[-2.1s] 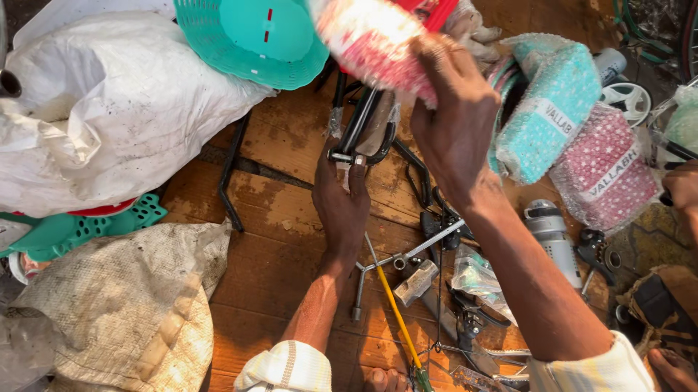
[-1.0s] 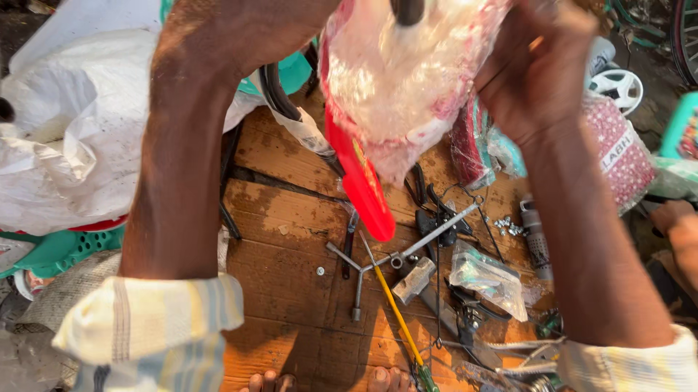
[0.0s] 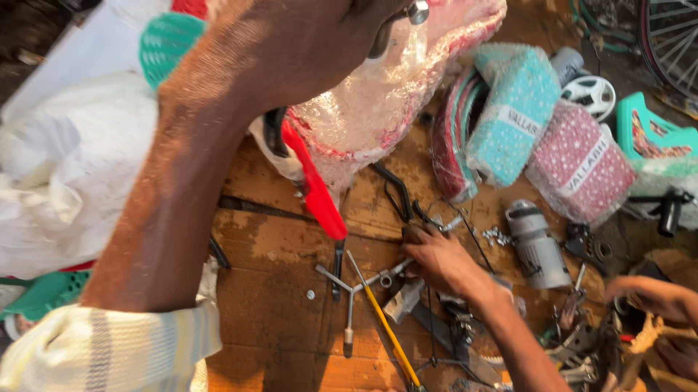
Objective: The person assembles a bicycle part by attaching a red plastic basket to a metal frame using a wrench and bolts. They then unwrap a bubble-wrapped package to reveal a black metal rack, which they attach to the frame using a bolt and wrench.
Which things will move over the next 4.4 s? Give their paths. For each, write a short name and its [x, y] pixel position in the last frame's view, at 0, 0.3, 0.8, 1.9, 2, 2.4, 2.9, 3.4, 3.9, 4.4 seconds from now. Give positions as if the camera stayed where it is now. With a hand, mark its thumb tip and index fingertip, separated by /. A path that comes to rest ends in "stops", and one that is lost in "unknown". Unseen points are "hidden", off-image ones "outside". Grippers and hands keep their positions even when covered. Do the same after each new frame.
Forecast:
bubble-wrapped bicycle frame with red chain guard: [365, 98] outside outside hidden hidden outside outside outside outside outside
silver socket wrench: [420, 252] [405, 228] [481, 54] outside outside outside [427, 8] outside outside outside
left hand: outside/[393, 1] outside outside unknown
right hand: [418, 270]/[407, 255] [400, 233]/[392, 218] outside outside outside outside outside outside outside outside

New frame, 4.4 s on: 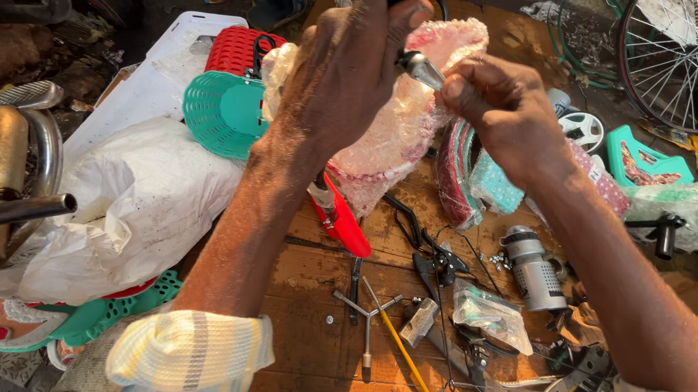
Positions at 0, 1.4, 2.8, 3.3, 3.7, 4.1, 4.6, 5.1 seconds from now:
bubble-wrapped bicycle frame with red chain guard: [376, 136] hidden [379, 145] [377, 149] [387, 148] [384, 141] [382, 140] [388, 144]
silver socket wrench: [434, 78] [433, 63] [433, 84] [433, 74] [443, 77] [455, 102] [432, 85] [440, 74]
right hand: [431, 77]/[430, 81] [471, 78]/[466, 75] [427, 63]/[425, 60] [455, 70]/[449, 69] [484, 98]/[489, 87] [456, 94]/[455, 90] [421, 63]/[421, 67] [458, 72]/[460, 66]

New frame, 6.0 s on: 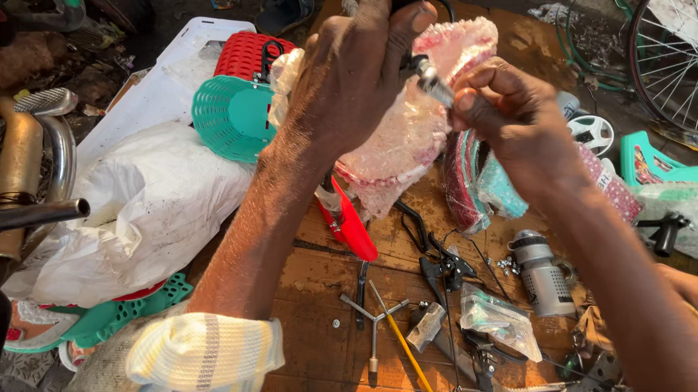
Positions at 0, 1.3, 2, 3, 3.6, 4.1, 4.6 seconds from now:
bubble-wrapped bicycle frame with red chain guard: [387, 142] hidden [387, 137] [375, 161] [381, 160] stops
silver socket wrench: [442, 93] [434, 84] [440, 108] [437, 74] [447, 80] stops
right hand: [454, 103]/[459, 100] [443, 73]/[453, 74] [445, 81]/[466, 92] [482, 83]/[481, 61] [496, 95]/[501, 82] [482, 93]/[493, 78] [485, 89]/[493, 78]

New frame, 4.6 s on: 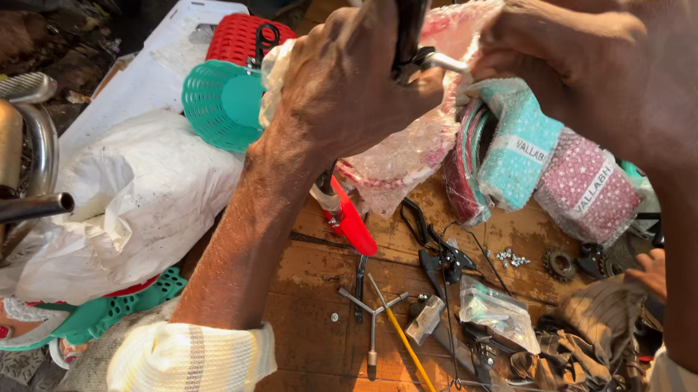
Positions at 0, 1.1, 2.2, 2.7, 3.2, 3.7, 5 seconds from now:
bubble-wrapped bicycle frame with red chain guard: [387, 147] [384, 148] [387, 148] [384, 140] [378, 138] [375, 144] [371, 148]
silver socket wrench: [453, 64] [445, 65] [446, 86] [447, 86] [428, 71] [434, 65] [431, 77]
left hand: [428, 77]/outside [428, 77]/[393, 21] [421, 80]/outside [421, 80]/outside [404, 69]/outside [411, 75]/outside [407, 77]/[367, 54]
right hand: [498, 74]/[506, 63] [469, 72]/[485, 79] [452, 80]/[467, 84] [449, 79]/[473, 85] [450, 59]/[480, 72] [469, 50]/[481, 46] [443, 82]/[456, 87]

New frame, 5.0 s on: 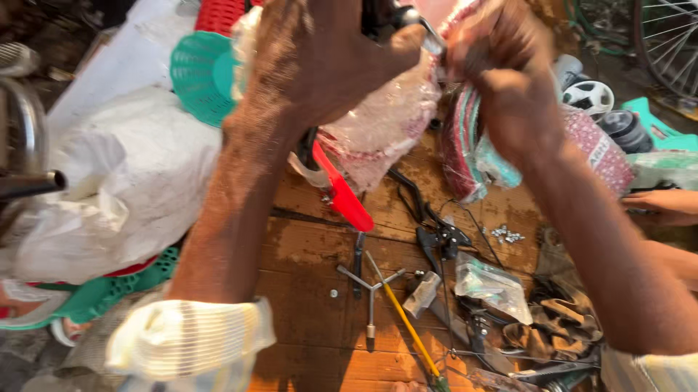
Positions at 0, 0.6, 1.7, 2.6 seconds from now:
bubble-wrapped bicycle frame with red chain guard: [371, 118] [376, 118] [389, 122] [375, 111]
silver socket wrench: [433, 40] [432, 24] [462, 51] [419, 200]
left hand: [408, 41]/[367, 16] [410, 40]/outside [435, 54]/outside [438, 7]/[372, 4]
right hand: [446, 46]/[460, 50] outside/[475, 3] [478, 53]/[492, 46] [449, 201]/[445, 202]

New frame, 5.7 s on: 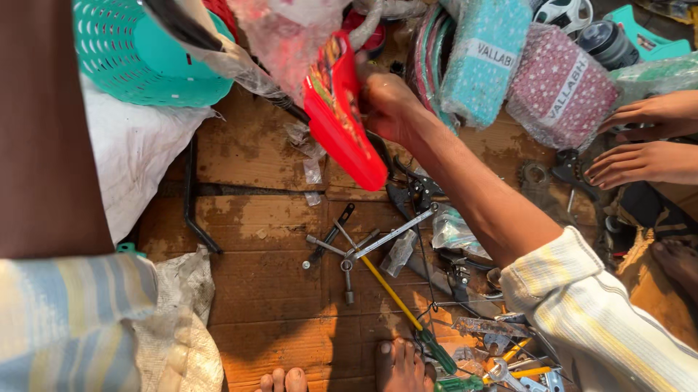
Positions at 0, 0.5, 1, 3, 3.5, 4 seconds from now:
bubble-wrapped bicycle frame with red chain guard: hidden hidden [300, 11] [279, 31] [270, 83] [50, 4]
silver socket wrench: [395, 233] [338, 264] [321, 246] outside outside outside
right hand: [341, 38]/[328, 58] [355, 276]/[346, 257] [366, 264]/[335, 229] outside [500, 31]/[492, 61] outside

